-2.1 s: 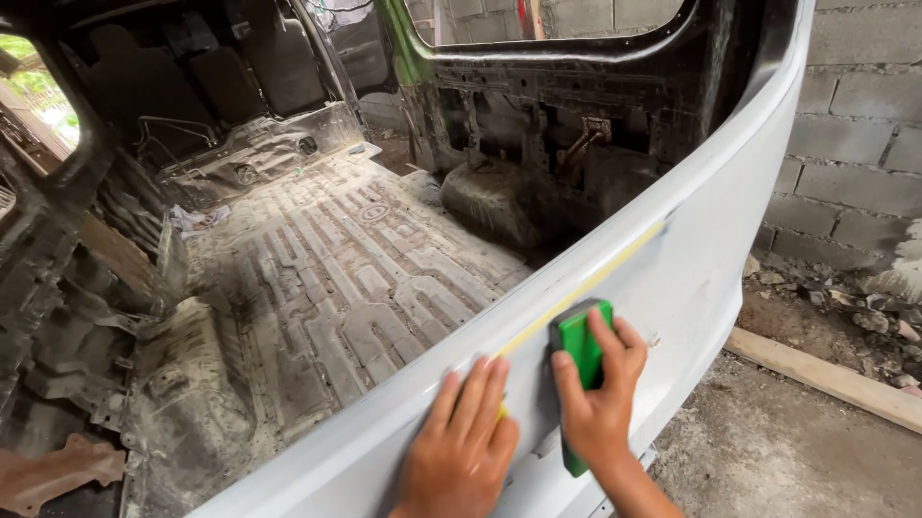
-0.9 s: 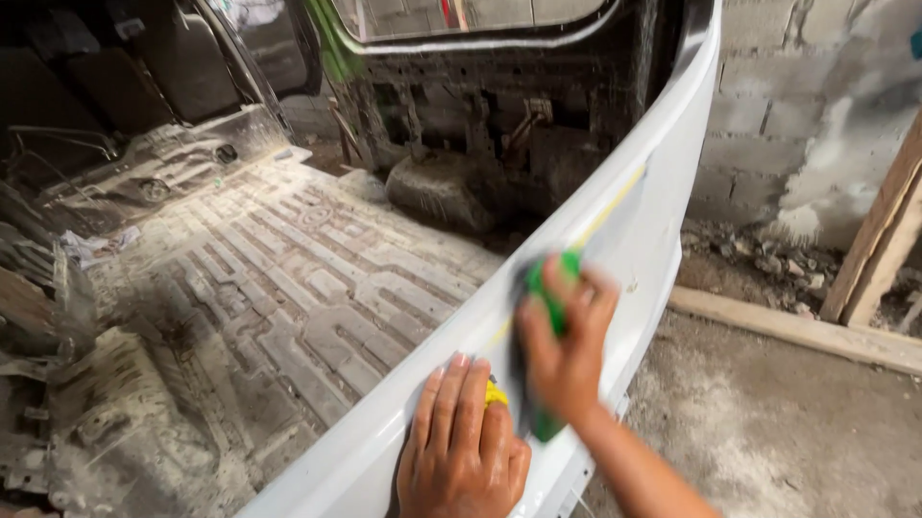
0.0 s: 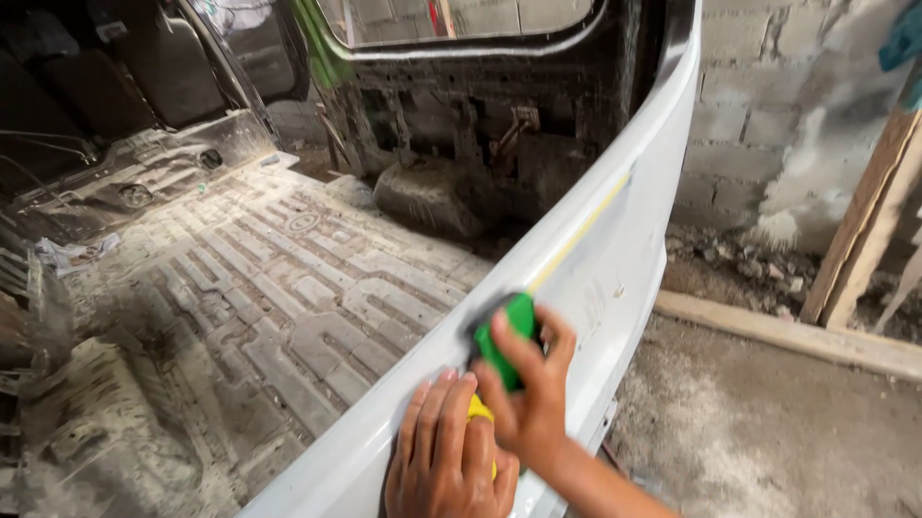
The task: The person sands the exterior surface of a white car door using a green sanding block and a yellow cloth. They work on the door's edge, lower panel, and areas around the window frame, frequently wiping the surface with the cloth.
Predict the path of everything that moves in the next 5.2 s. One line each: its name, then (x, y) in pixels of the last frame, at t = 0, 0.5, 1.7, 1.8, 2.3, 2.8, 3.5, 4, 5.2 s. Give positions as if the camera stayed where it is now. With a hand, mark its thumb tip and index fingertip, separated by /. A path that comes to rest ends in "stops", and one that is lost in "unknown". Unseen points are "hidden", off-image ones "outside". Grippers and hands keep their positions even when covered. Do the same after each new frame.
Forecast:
green sanding block: (507, 360) (564, 336) (652, 239) (637, 250) (650, 197) (634, 236) (624, 269) (630, 277) (593, 319)
yellow cloth: (478, 413) (478, 392) hidden hidden hidden (621, 255) (561, 353) (541, 379) (540, 388)
left hand: (488, 438)/(479, 419) (511, 420)/(495, 411) (628, 271)/(612, 264) (631, 267)/(617, 251) (624, 267)/(612, 275) (630, 260)/(619, 262) (569, 366)/(563, 368) (546, 390)/(543, 384) (557, 391)/(559, 371)
right hand: (489, 349)/(506, 308) (547, 299)/(574, 258) (639, 200)/(659, 171) (630, 213)/(649, 183) (634, 213)/(659, 168) (631, 244)/(651, 199) (610, 264)/(636, 216) (596, 265)/(616, 223) (574, 294)/(594, 250)

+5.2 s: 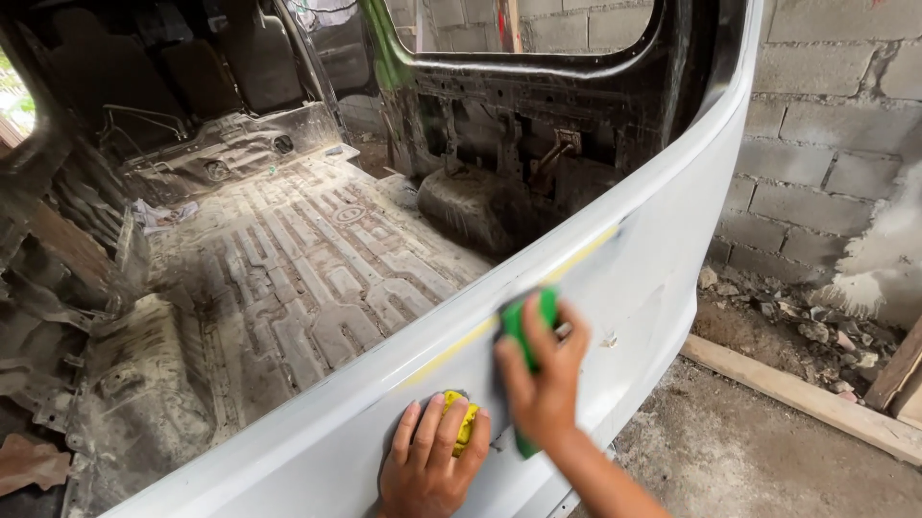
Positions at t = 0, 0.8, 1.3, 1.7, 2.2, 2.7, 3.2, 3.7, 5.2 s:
green sanding block: (527, 363) (539, 496) (554, 503) (562, 512) outside (545, 504) (549, 459) (540, 347) (532, 369)
yellow cloth: (457, 423) outside outside outside outside (552, 514) (543, 366) (509, 318) (514, 321)
left hand: (474, 429)/(479, 409) outside/(513, 461) outside/(484, 458) outside/(545, 498) outside outside/(556, 505) (539, 383)/(548, 355) (512, 328)/(518, 295) (533, 338)/(534, 313)
right hand: (515, 333)/(540, 292) (559, 438)/(528, 405) (574, 473)/(553, 454) outside/(567, 504) outside unknown

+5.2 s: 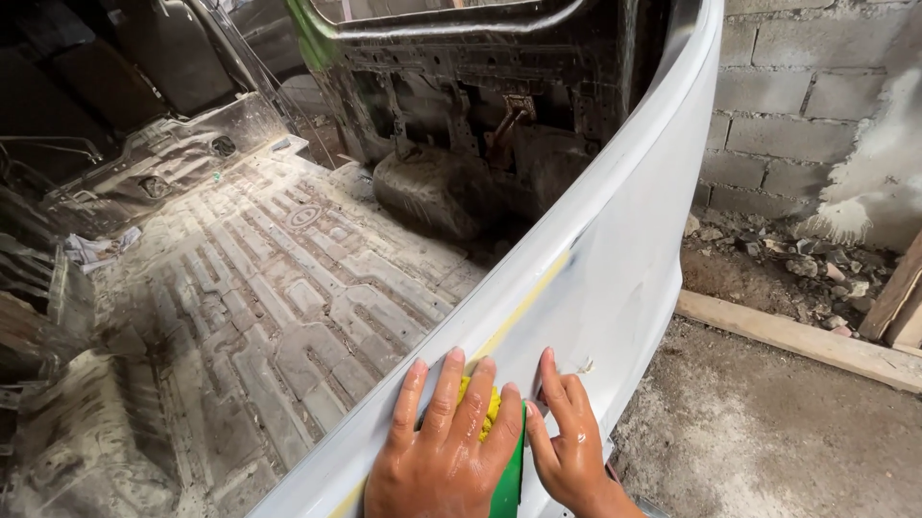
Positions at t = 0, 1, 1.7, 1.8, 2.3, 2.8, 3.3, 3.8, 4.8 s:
green sanding block: (510, 475) outside (574, 350) (540, 390) (553, 367) (603, 305) (557, 357) (575, 359) (604, 356)
yellow cloth: (480, 404) (475, 414) (486, 416) (488, 417) (494, 419) (502, 414) (501, 405) (505, 412) (479, 397)
left hand: (507, 427)/(504, 388) (491, 439)/(496, 398) (496, 439)/(502, 391) (497, 437)/(500, 388) (511, 435)/(505, 385) (508, 434)/(507, 386) (507, 429)/(504, 380) (512, 429)/(509, 377) (537, 422)/(524, 383)
right hand: (529, 408)/(550, 351) (531, 386)/(525, 338) (553, 341)/(589, 296) (536, 364)/(568, 320) (530, 366)/(553, 332) (587, 284)/(626, 245) (547, 334)/(580, 290) (575, 329)/(608, 292) (586, 354)/(628, 317)

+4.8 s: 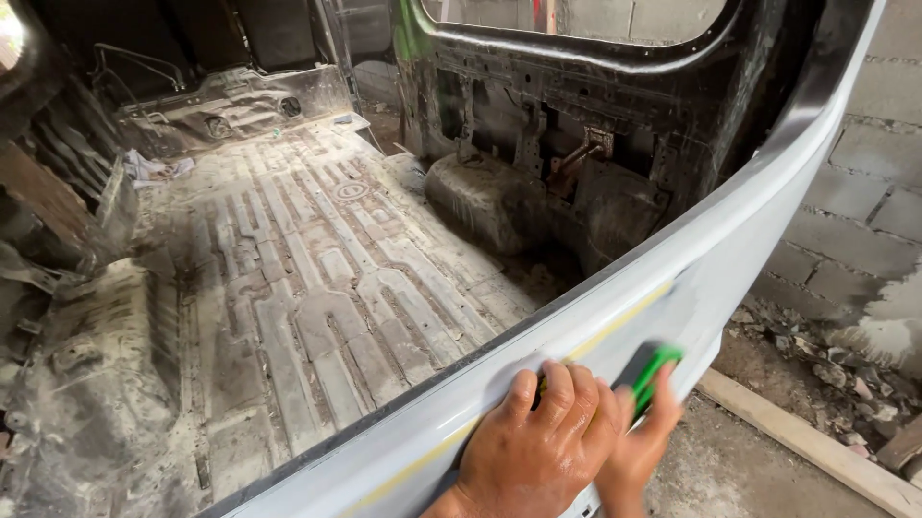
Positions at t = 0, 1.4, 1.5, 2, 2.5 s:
green sanding block: (645, 388) outside outside outside outside
yellow cloth: (543, 386) outside outside outside (404, 492)
left hand: (596, 421)/(591, 383) outside/(411, 507) (487, 471)/(481, 455) (685, 309)/(685, 297) outside/(463, 477)
right hand: (629, 382)/(678, 358) outside/(507, 501) (507, 499)/(554, 465) (658, 489)/(693, 457) (575, 484)/(610, 451)

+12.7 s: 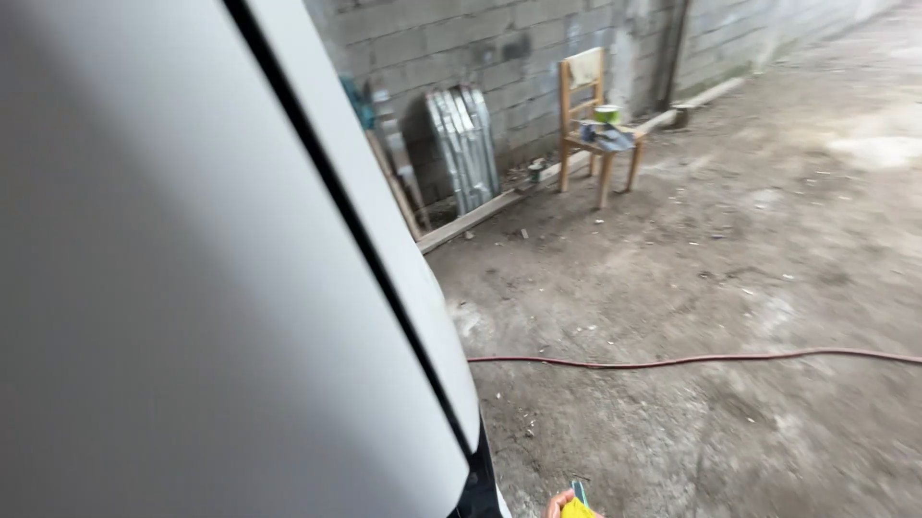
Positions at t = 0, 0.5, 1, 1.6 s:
green sanding block: (579, 494) (480, 383) (435, 294) (422, 270)
yellow cloth: hidden (505, 383) (471, 331) hidden
right hand: (569, 482)/(557, 465) (503, 395)/(486, 384) (431, 285)/(426, 262) (417, 270)/(414, 251)

